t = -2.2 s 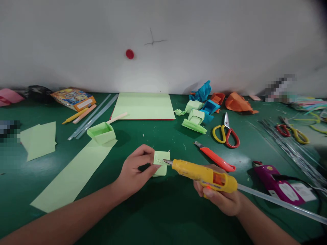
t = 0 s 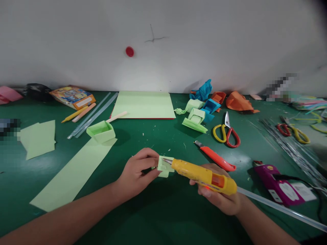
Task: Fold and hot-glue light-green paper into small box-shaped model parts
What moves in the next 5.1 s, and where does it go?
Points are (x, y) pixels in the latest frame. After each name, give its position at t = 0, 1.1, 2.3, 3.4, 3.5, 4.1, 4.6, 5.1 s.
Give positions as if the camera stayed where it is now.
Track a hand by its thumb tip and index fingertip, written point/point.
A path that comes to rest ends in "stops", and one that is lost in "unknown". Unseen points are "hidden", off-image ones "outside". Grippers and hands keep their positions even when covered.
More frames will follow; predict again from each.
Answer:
yellow hot glue gun: (204, 176) (207, 176) (207, 175) (208, 176) (208, 176) (210, 176) (210, 175) (214, 176)
right hand: (205, 191)/(201, 194) (206, 189)/(199, 190) (207, 188)/(200, 190) (206, 188)/(202, 189) (205, 188)/(202, 190) (205, 188)/(203, 189) (207, 187)/(203, 189) (209, 187)/(208, 190)

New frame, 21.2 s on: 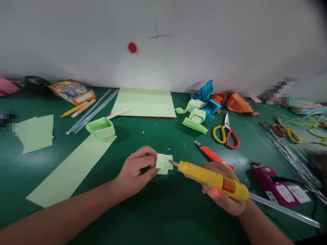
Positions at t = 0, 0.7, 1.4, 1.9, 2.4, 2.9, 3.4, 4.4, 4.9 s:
yellow hot glue gun: hidden (229, 190) (218, 170) (203, 150) (204, 147) (209, 143) (208, 145) (201, 150) (202, 150)

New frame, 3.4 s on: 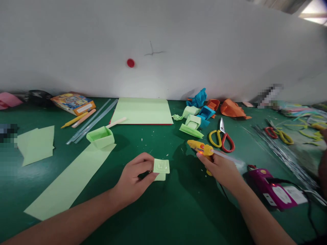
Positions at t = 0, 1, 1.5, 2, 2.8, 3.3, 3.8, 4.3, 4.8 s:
yellow hot glue gun: (203, 150) (197, 155) (198, 155) (198, 154) (199, 154) (238, 159) (233, 161) stops
left hand: (154, 169)/(153, 177) (154, 169)/(154, 177) (154, 169)/(152, 178) (155, 169)/(155, 177) (155, 169)/(156, 176) (155, 169)/(154, 178) (156, 168)/(155, 176) (156, 168)/(157, 174) (158, 168)/(159, 172)
right hand: (198, 152)/(211, 166) (197, 162)/(197, 163) (201, 165)/(202, 169) (200, 166)/(201, 160) (199, 171)/(211, 180) (233, 178)/(248, 190) (229, 177)/(238, 183) (235, 217)/(248, 221) (175, 182)/(171, 169)

